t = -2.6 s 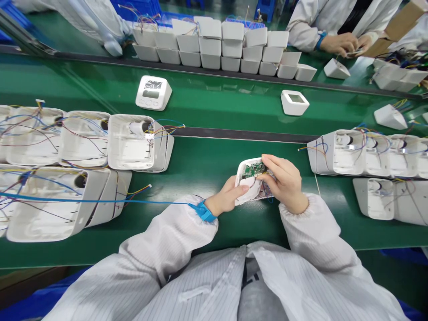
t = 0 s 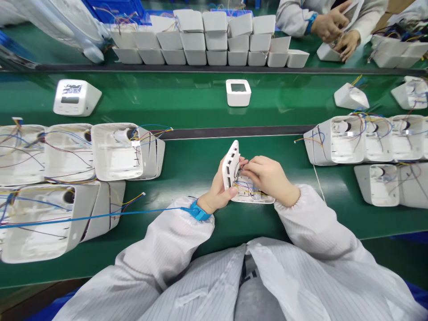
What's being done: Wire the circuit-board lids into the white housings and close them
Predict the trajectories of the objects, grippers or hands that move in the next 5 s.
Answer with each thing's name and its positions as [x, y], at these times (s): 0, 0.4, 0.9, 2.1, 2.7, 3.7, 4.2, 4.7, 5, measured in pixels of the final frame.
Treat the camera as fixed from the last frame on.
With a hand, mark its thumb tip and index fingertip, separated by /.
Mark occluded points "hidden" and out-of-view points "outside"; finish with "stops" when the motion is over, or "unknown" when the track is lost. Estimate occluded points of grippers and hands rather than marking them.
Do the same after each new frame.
white display lid with circuit board: [231, 165] [230, 164] [230, 164] [234, 164] [238, 165] [245, 167] [251, 171] [263, 186] [264, 189]
white wired housing: [253, 190] [253, 190] [253, 190] [253, 190] [253, 190] [253, 190] [261, 191] [260, 193] [262, 194]
left hand: [237, 192]/[240, 159] [236, 191]/[237, 157] [236, 192]/[238, 158] [236, 186]/[242, 160] [240, 189]/[243, 158] [247, 191]/[245, 156] [256, 197]/[250, 157] [255, 212]/[266, 175] [260, 211]/[261, 170]
right hand: [243, 170]/[242, 170] [244, 171]/[243, 172] [244, 170]/[242, 170] [246, 170]/[245, 174] [245, 170]/[245, 171] [251, 185]/[251, 191] [254, 178]/[252, 179] [266, 166]/[259, 167] [253, 159]/[249, 155]

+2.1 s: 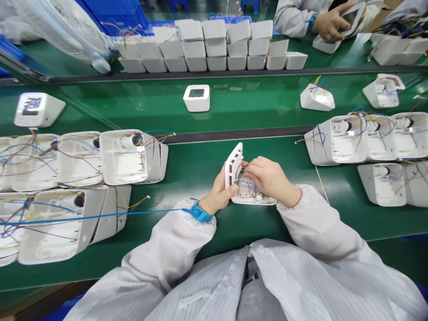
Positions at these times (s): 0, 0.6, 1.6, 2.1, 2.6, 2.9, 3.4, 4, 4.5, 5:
white display lid with circuit board: [234, 166] [238, 167] [246, 168] [254, 172] [266, 187] [266, 190] [252, 182] [253, 185] [247, 173] [246, 171]
white wired housing: [254, 192] [254, 192] [254, 192] [261, 192] [261, 194] [263, 195] [251, 174] [252, 173] [248, 169] [244, 161]
left hand: [237, 188]/[243, 162] [241, 190]/[243, 160] [248, 193]/[245, 157] [257, 198]/[250, 158] [257, 213]/[267, 176] [262, 212]/[262, 171] [244, 174]/[244, 172] [246, 178]/[244, 182] [234, 164]/[238, 169] [239, 172]/[226, 149]
right hand: [246, 171]/[246, 175] [246, 171]/[247, 173] [252, 186]/[252, 192] [256, 179]/[254, 180] [267, 167]/[260, 168] [253, 160]/[249, 157] [256, 161]/[252, 153] [254, 163]/[254, 162] [257, 157]/[253, 149] [249, 175]/[248, 158]

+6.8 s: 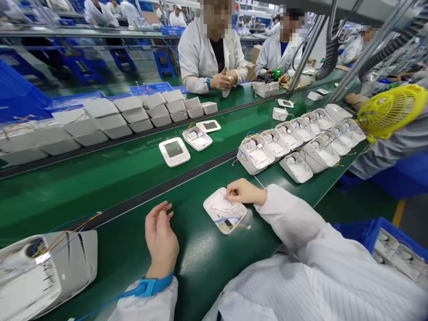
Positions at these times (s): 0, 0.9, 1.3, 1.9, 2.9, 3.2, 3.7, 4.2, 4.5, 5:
white wired housing: [225, 210] [299, 172] [300, 164] stops
white wired housing: [197, 138] [197, 138] [197, 138] [197, 138] [114, 209] [143, 214] [172, 241] [188, 233] stops
white display lid with circuit board: [209, 126] [209, 126] [209, 126] [209, 126] [209, 126] [209, 126] [141, 149] [186, 170] [152, 227] [150, 225]
left hand: [161, 212]/[164, 204] [189, 211]/[186, 204] [191, 213]/[189, 207] [189, 211]/[189, 206] [143, 210]/[131, 207] [161, 208]/[158, 195] [194, 217]/[200, 210] [187, 211]/[190, 205] [188, 221]/[185, 202] [143, 226]/[184, 202]
right hand: [223, 195]/[228, 195] [299, 187]/[302, 167] [296, 172]/[304, 164] [308, 164]/[304, 161] [162, 201]/[164, 202] [168, 160]/[169, 158] [169, 149]/[165, 142] [202, 170]/[205, 160] [193, 206]/[186, 197] [200, 209]/[199, 213]

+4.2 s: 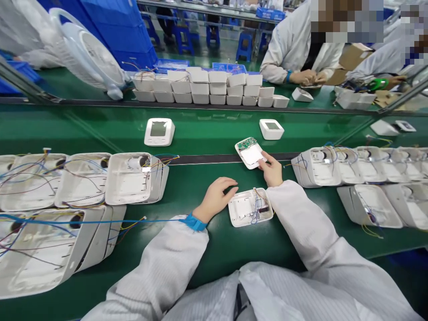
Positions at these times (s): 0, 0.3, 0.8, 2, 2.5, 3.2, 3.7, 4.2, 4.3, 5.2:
white display lid with circuit board: [250, 152] [218, 183] [223, 188] [227, 195] [231, 197] [235, 202] [240, 197] [238, 184] [232, 188] [210, 190]
left hand: [237, 187]/[239, 184] [240, 197]/[239, 179] [211, 182]/[240, 179] [237, 203]/[242, 186] [242, 208]/[242, 187] [240, 210]/[243, 194] [230, 202]/[239, 189] [248, 209]/[238, 174] [246, 213]/[236, 176] [229, 207]/[238, 184]
right hand: [259, 158]/[261, 151] [249, 187]/[244, 176] [252, 192]/[249, 195] [251, 186]/[246, 188] [244, 196]/[246, 200] [243, 198]/[242, 178] [248, 196]/[251, 184] [250, 191]/[249, 179] [251, 189]/[250, 181] [240, 196]/[240, 195]

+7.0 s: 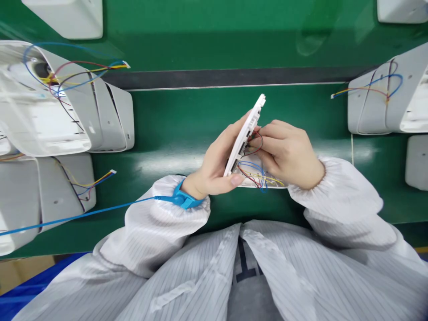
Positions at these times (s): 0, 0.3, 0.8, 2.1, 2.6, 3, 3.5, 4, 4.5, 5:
white wired housing: [259, 172] [259, 172] [268, 166] hidden [258, 152] [255, 156] [253, 163] stops
white display lid with circuit board: [245, 136] [254, 138] [234, 129] [241, 118] [238, 120] [235, 121] [231, 123] [235, 128] [234, 129] [238, 129]
left hand: [248, 181]/[253, 129] [260, 183]/[263, 129] [239, 167]/[254, 130] [226, 119]/[251, 132] unknown
right hand: [254, 145]/[249, 152] [254, 142]/[250, 149] [291, 188]/[282, 167] unknown

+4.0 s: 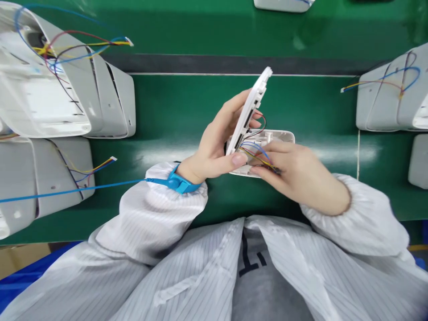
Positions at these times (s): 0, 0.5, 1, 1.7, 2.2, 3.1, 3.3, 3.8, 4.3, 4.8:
white wired housing: [262, 153] [262, 153] [262, 153] [266, 161] [274, 168] [268, 132] [268, 133] [267, 125] [255, 116] [254, 119]
white display lid with circuit board: [249, 112] [249, 113] [253, 113] [259, 130] [273, 161] [266, 156] [266, 157] [267, 150] [257, 107] [257, 134]
left hand: [250, 154]/[257, 116] [251, 155]/[259, 117] [250, 158]/[268, 119] [264, 177]/[269, 102] [259, 188]/[291, 146] [260, 145]/[263, 123] [262, 148]/[262, 126] [258, 139]/[262, 121] [229, 109]/[233, 91] [257, 133]/[243, 102]
right hand: [251, 170]/[248, 166] [257, 156]/[255, 156] [270, 170]/[266, 170] [264, 145]/[260, 146] [294, 128]/[280, 125] [279, 126]/[278, 100] [279, 124]/[276, 110] [284, 120]/[276, 104] [268, 130]/[263, 109] [265, 135]/[263, 113]

